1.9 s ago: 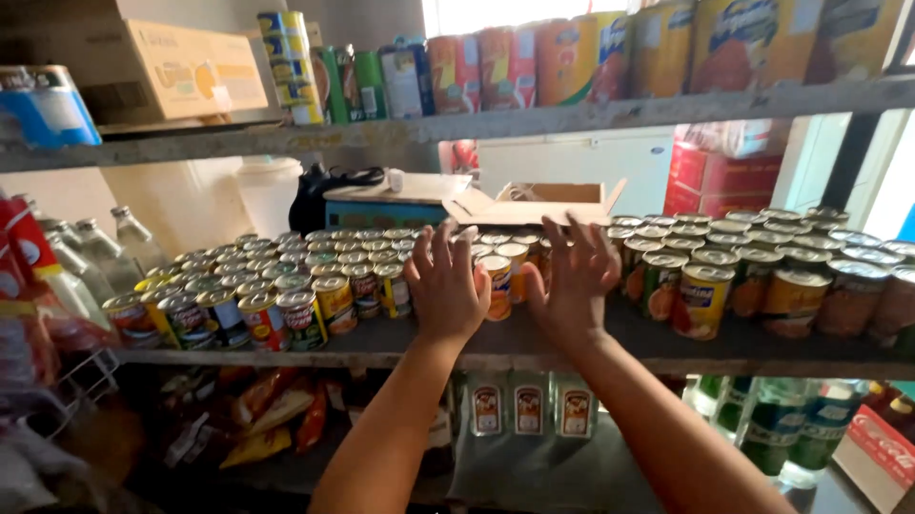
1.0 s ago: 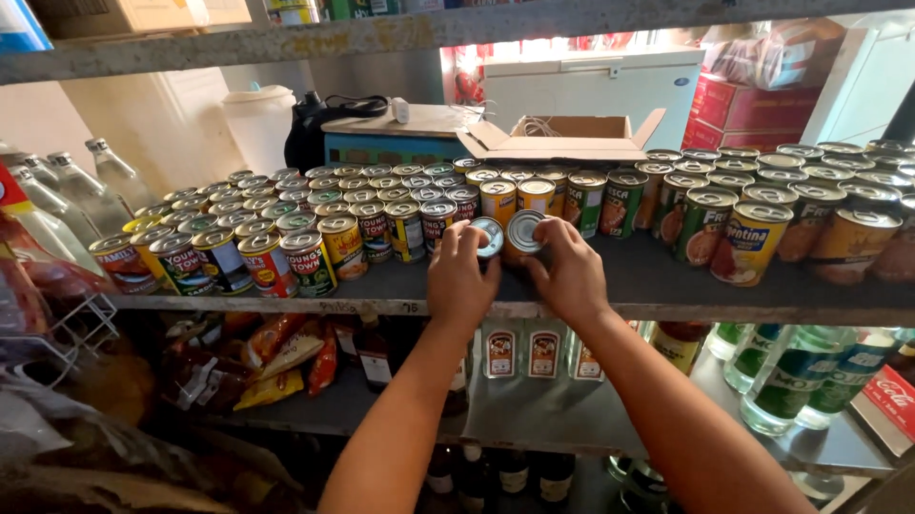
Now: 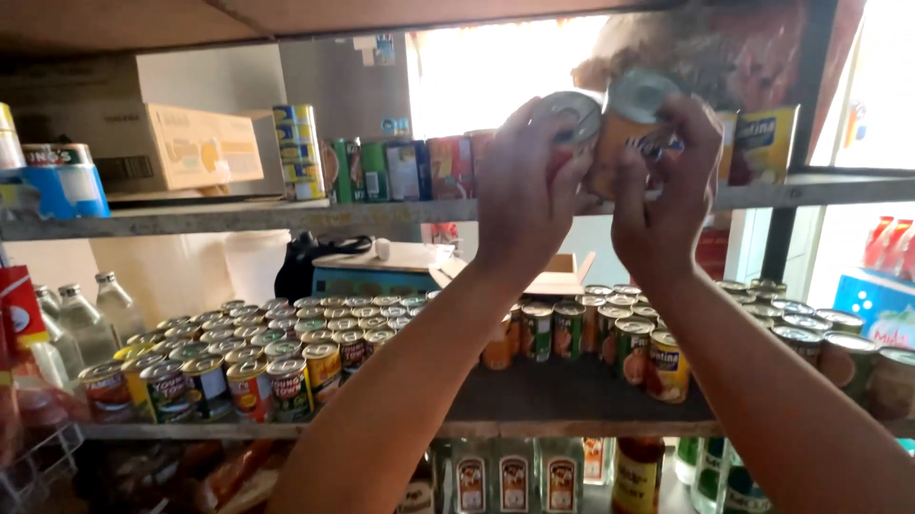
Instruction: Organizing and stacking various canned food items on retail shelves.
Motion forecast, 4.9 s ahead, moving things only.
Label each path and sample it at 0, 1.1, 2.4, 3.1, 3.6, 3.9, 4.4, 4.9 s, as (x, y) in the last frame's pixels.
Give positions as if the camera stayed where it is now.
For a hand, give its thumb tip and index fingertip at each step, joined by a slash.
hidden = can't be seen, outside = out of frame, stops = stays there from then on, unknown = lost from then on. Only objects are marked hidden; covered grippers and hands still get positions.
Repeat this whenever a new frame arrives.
red food can: (568, 136) (584, 131) (569, 157) stops
orange Argentina can: (632, 131) (620, 122) (651, 138) stops
yellow food can: hidden hidden (459, 337) (471, 331) (495, 354) (532, 230) (535, 111) (501, 108)
yellow-orange food can: hidden hidden (490, 338) (501, 330) (539, 340) (594, 217) (590, 100) (557, 106)
left hand: (578, 161)/(561, 123) (604, 128)/(601, 86) (457, 352)/(454, 311) (477, 352)/(463, 329) (505, 354)/(484, 322) (534, 236)/(512, 192) (545, 93)/(522, 58) (516, 108)/(481, 80)
right hand: (626, 156)/(664, 115) (613, 117)/(627, 82) (495, 351)/(499, 299) (490, 350)/(503, 329) (522, 336)/(548, 312) (585, 205)/(605, 179) (580, 70)/(597, 54) (551, 71)/(578, 58)

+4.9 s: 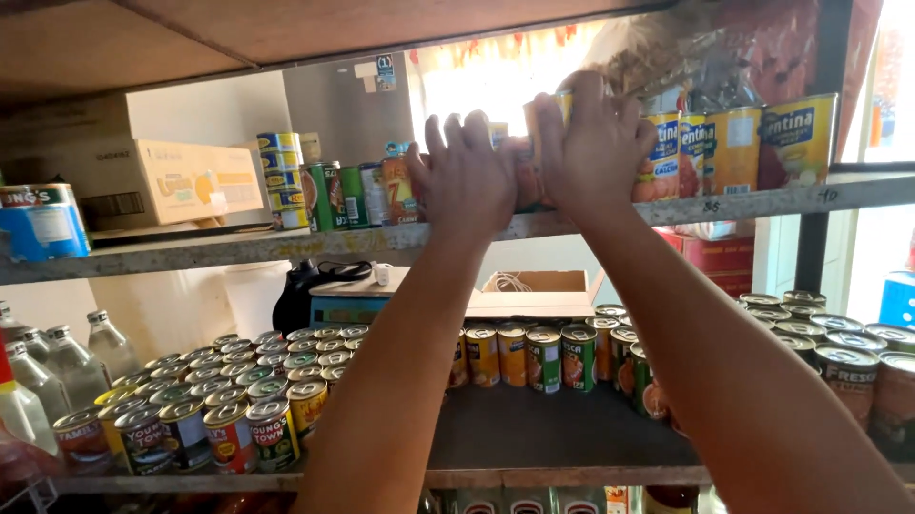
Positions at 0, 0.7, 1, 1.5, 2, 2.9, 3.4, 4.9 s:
yellow food can: (495, 140) (506, 155) (511, 162) (507, 172) (466, 178) stops
yellow-orange food can: (550, 136) (552, 140) (559, 154) (554, 166) (590, 166) stops
green and yellow Young's Town can: (360, 422) (360, 422) (360, 422) (360, 422) (360, 422) (345, 416) (341, 405) (364, 203)
dark Young's Town sardine can: (394, 406) (394, 406) (394, 406) (394, 406) (394, 406) (392, 406) (389, 395) (377, 207)
left hand: (508, 140)/(473, 113) (521, 176)/(513, 146) (522, 183)/(525, 132) (524, 183)/(525, 151) (402, 324)/(391, 306) (381, 422)/(361, 397) (392, 387)/(362, 352) (384, 190)/(369, 160)
right hand: (540, 103)/(568, 88) (525, 120)/(565, 93) (535, 135)/(580, 109) (555, 149)/(567, 104) (503, 287)/(521, 240) (404, 419)/(426, 387) (428, 377)/(447, 338) (401, 185)/(428, 151)

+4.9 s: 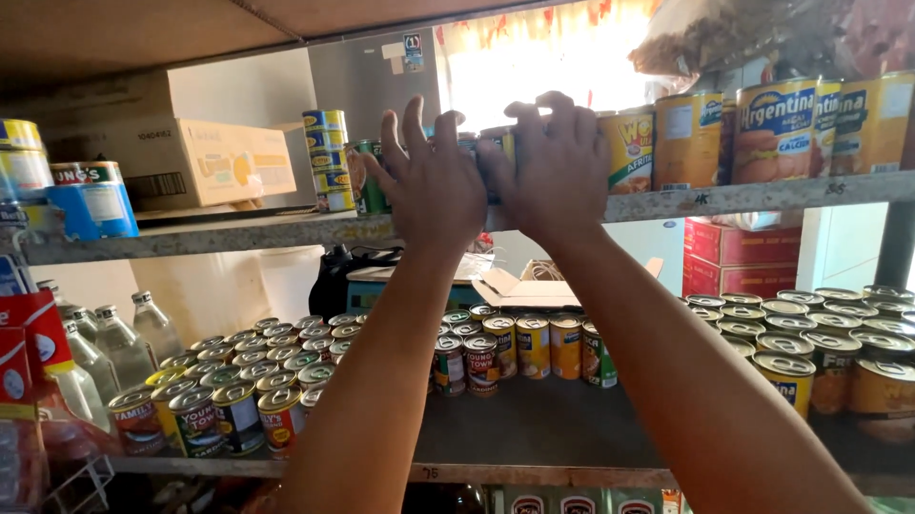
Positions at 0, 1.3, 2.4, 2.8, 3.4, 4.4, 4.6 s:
green and yellow Young's Town can: (465, 160) (435, 145) stops
red and green Young's Town can: (449, 366) (451, 361) (473, 388) (504, 332) (566, 102) (532, 124) (529, 127)
red and green Young's Town can: (482, 364) (491, 377) (509, 392) (564, 340) (654, 90) (583, 100) (579, 106)
left hand: (465, 155)/(449, 123) (461, 372)/(456, 351) (484, 412)/(461, 354) (519, 379)/(473, 306) (577, 155)/(523, 64) (546, 138)/(509, 59) (537, 134)/(508, 63)
right hand: (487, 148)/(517, 111) (510, 385)/(502, 332) (505, 414)/(511, 357) (548, 379)/(572, 299) (612, 160)/(694, 41) (564, 123)/(603, 57) (565, 135)/(593, 63)

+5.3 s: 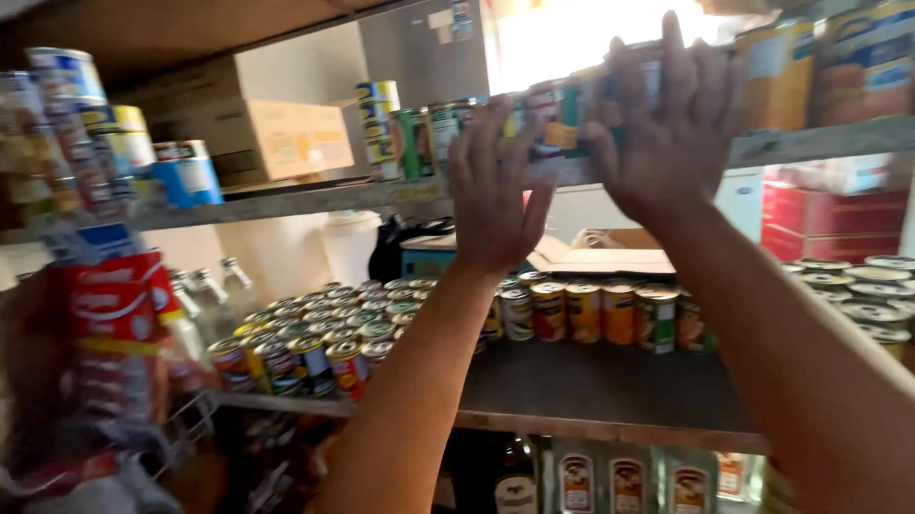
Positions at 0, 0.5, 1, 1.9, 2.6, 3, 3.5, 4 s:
green Young's Town can: hidden hidden (387, 368) (555, 222) (772, 62) (736, 85) (715, 105) hidden
yellow and orange sardine can: (417, 363) (417, 363) (420, 358) (651, 221) (896, 57) (849, 75) stops
left hand: (546, 169)/(531, 118) (398, 327)/(381, 307) (408, 383)/(384, 352) (587, 256)/(552, 200) (822, 73)/outside (787, 86)/(763, 14) (776, 94)/(751, 40) (797, 102)/(793, 36)
right hand: (590, 124)/(622, 42) (476, 320)/(479, 270) (428, 380)/(429, 338) (635, 245)/(661, 202) (850, 54)/(912, 3) (833, 56)/(881, 4) (821, 64)/(864, 16) (847, 74)/(892, 17)

